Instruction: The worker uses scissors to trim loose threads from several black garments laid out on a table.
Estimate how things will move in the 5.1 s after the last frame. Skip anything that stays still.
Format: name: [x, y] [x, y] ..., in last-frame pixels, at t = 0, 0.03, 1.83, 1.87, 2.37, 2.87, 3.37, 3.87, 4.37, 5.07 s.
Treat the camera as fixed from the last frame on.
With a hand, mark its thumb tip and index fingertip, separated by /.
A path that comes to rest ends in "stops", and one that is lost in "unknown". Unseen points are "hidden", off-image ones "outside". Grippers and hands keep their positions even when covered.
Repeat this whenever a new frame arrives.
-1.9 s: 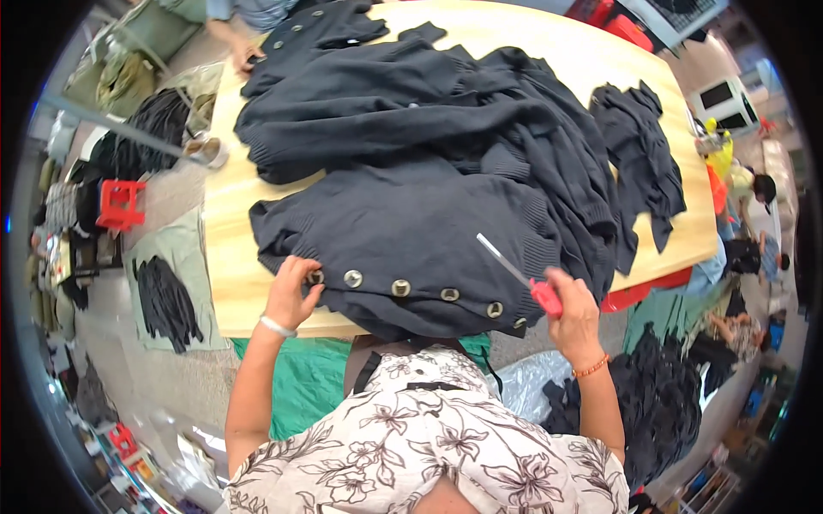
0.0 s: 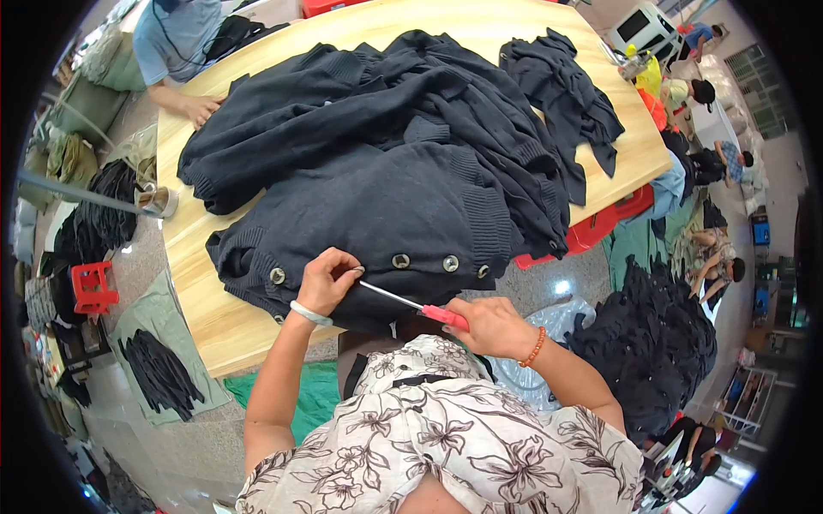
red air blow gun with metal nozzle: [437, 314] [443, 311] [526, 334] [528, 335] [500, 312] [473, 312] [449, 337] hidden hidden [465, 163]
black buttoned cardigan: [366, 229] [370, 228] [373, 227] [373, 223] [360, 227] [360, 231] [354, 230] [339, 102] [281, 37] [274, 120]
left hand: [358, 272]/[354, 268] [359, 270]/[355, 265] [471, 273]/[470, 270] [475, 274]/[474, 270] [282, 274]/[256, 276] [285, 270]/[267, 269] [290, 245]/[278, 214] [143, 58]/[169, 24] [142, 94]/[145, 82] [239, 230]/[234, 224]
right hand: [451, 328]/[454, 314] [454, 327]/[456, 311] [524, 347]/[531, 340] [525, 347]/[532, 341] [504, 318]/[499, 306] [481, 317]/[469, 305] [459, 342]/[440, 329] [483, 204]/[477, 179] [381, 39]/[375, 29] [463, 172]/[474, 171]

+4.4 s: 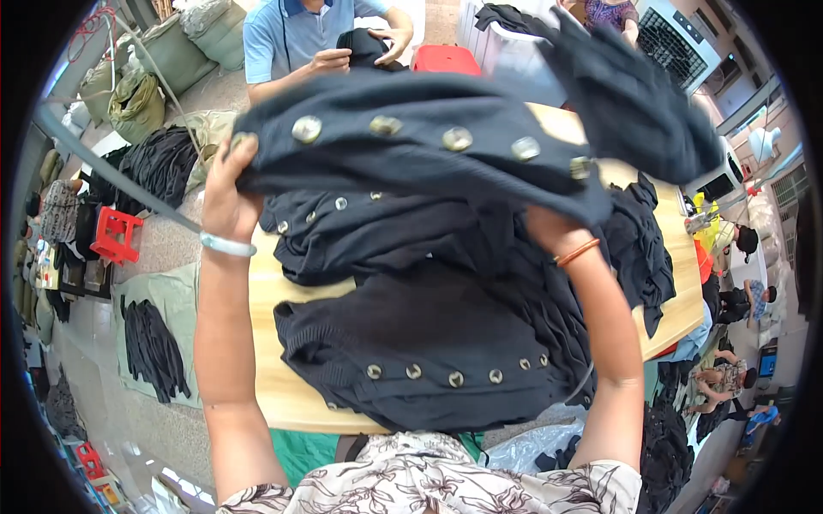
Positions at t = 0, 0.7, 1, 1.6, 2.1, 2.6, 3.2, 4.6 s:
red air blow gun with metal nozzle: hidden [547, 324] [529, 385] [430, 400] [498, 413] [481, 392] [496, 404] [551, 332]
black buttoned cardigan: [424, 135] [374, 202] stops
black buttoned cardigan: [424, 347] [424, 347] [406, 343] [407, 326] [404, 325] [406, 322] [399, 318] [404, 335]
left hand: [255, 143]/[259, 122] [319, 321]/[315, 313] [371, 387]/[350, 371] [320, 356]/[331, 361] [394, 373]/[401, 374] [365, 363]/[380, 372] [405, 354]/[414, 356] [385, 356]/[400, 358]
right hand: [529, 195]/[525, 178] [543, 333]/[552, 334] [540, 392]/[531, 370] [436, 415]/[444, 402] [495, 424]/[500, 410] [481, 404]/[488, 391] [493, 416]/[503, 403] [548, 347]/[555, 329]

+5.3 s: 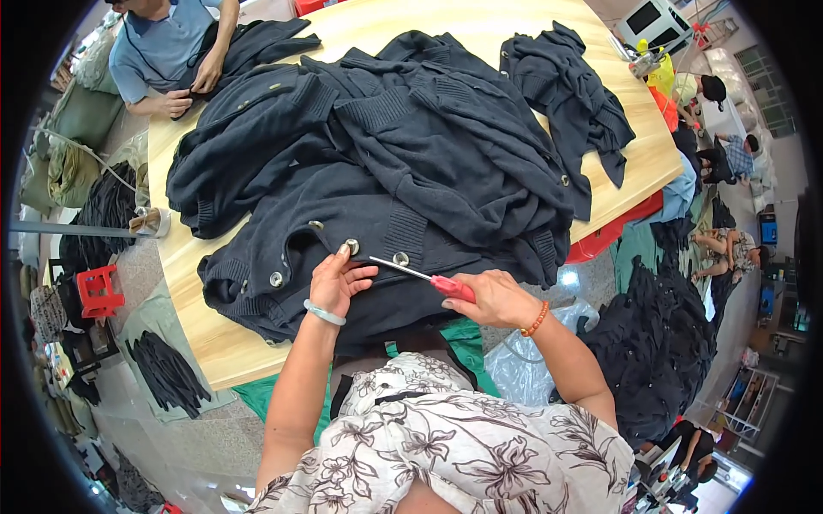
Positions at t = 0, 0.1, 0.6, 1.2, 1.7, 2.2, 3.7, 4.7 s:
red air blow gun with metal nozzle: [449, 287] [440, 282] [484, 288] [471, 258] [481, 245] [464, 164] [437, 290] [340, 277]
black buttoned cardigan: [337, 244] [340, 243] [337, 238] [347, 249] [329, 265] [332, 261] [322, 256] [301, 245]
left hand: [345, 244]/[355, 251] [345, 244]/[358, 251] [401, 244]/[405, 259] [379, 269]/[372, 240] [284, 326]/[285, 313] [239, 307]/[234, 295] [317, 301]/[299, 270] [234, 263]/[225, 257]
right hand: [447, 303]/[452, 284] [439, 302]/[444, 284] [480, 305]/[484, 288] [467, 273]/[470, 247] [483, 259]/[476, 238] [468, 186]/[472, 172] [435, 309]/[445, 289] [336, 293]/[338, 276]

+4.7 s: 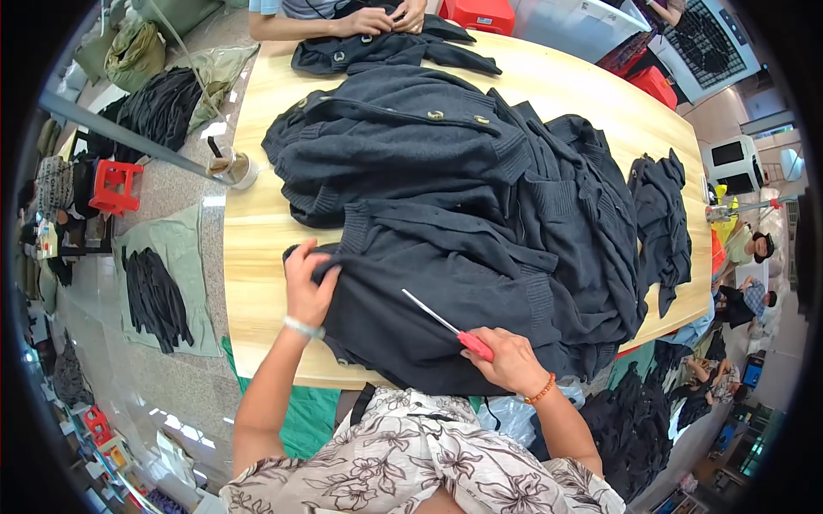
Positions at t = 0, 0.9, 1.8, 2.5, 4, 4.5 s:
red air blow gun with metal nozzle: [473, 343] hidden hidden [557, 331] [542, 378] [434, 368]
black buttoned cardigan: [431, 289] [405, 339] [436, 104] [432, 134] stops
black buttoned cardigan: hidden [427, 304] [427, 304] [474, 306] [494, 391] [472, 384]
left hand: [338, 271]/[329, 260] outside [223, 107]/[227, 70] [398, 290]/[394, 266] [365, 325]/[359, 309] [361, 320]/[355, 310]
right hand: [465, 356]/[470, 340] [393, 381]/[386, 353] [534, 189]/[542, 171] [543, 342]/[554, 337] [549, 381]/[556, 361] [450, 381]/[455, 369]

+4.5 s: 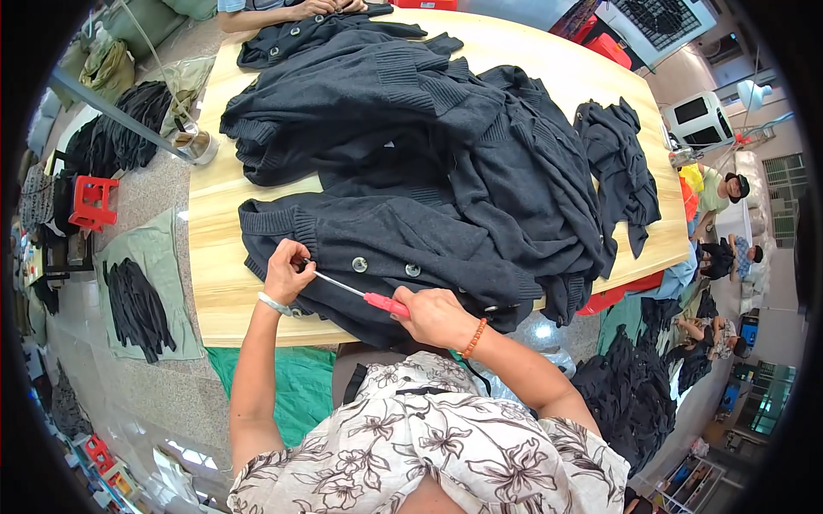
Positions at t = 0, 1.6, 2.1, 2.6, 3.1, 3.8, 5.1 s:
red air blow gun with metal nozzle: [383, 303] [471, 319] [512, 337] [516, 347] [518, 365] [524, 366] [526, 207]
black buttoned cardigan: [386, 257] [499, 293] [520, 276] [556, 286] [533, 292] [511, 287] [505, 187]
left hand: [312, 268]/[305, 258] [397, 275]/[398, 263] [453, 300]/[462, 284] [455, 289]/[456, 283] [475, 296]/[476, 292] [499, 294]/[498, 290] [279, 195]/[292, 181]
right hand: [402, 317]/[405, 303] [473, 339]/[481, 332] [515, 349]/[518, 338] [513, 360]/[520, 355] [519, 377]/[526, 376] [522, 376]/[526, 378] [520, 228]/[521, 214]

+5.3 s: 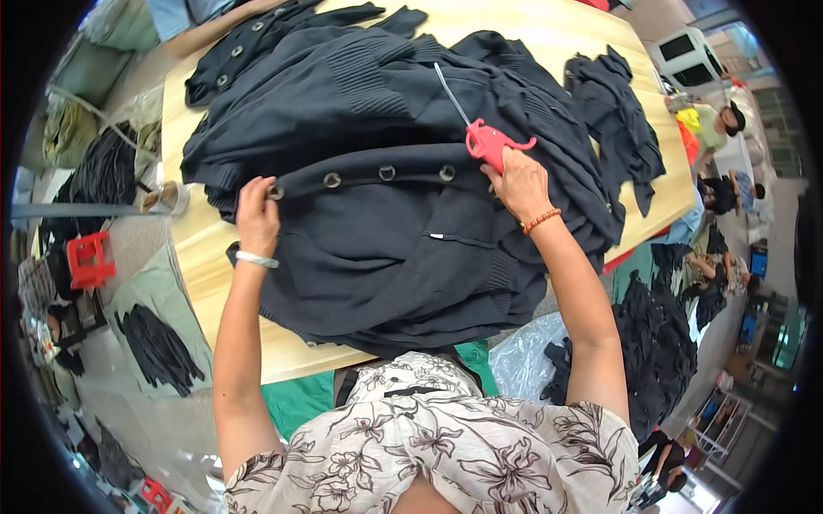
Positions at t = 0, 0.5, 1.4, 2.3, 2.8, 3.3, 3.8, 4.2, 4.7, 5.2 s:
red air blow gun with metal nozzle: [487, 143] [463, 290] [511, 204] [420, 275] [433, 243] [519, 192] [469, 176] [486, 189] [496, 179] [372, 295]
black buttoned cardigan: [386, 238] [375, 254] [379, 257] [405, 250] [382, 244] [358, 212] [349, 218] [383, 215] [395, 262] [464, 265]
left hand: [268, 200]/[269, 179] [280, 304]/[261, 292] [263, 240]/[253, 235] [289, 225]/[282, 217] [277, 213]/[264, 203] [224, 212]/[233, 198] [244, 224]/[254, 205] [287, 203]/[297, 191] [285, 303]/[298, 295] [337, 339]/[346, 318]
right hand: [489, 169]/[503, 161] [468, 302]/[462, 271] [507, 218]/[509, 210] [423, 298]/[432, 273] [443, 261]/[450, 253] [505, 207]/[509, 205] [464, 194]/[476, 194] [479, 205]/[486, 201] [479, 198]/[493, 198] [381, 326]/[395, 302]

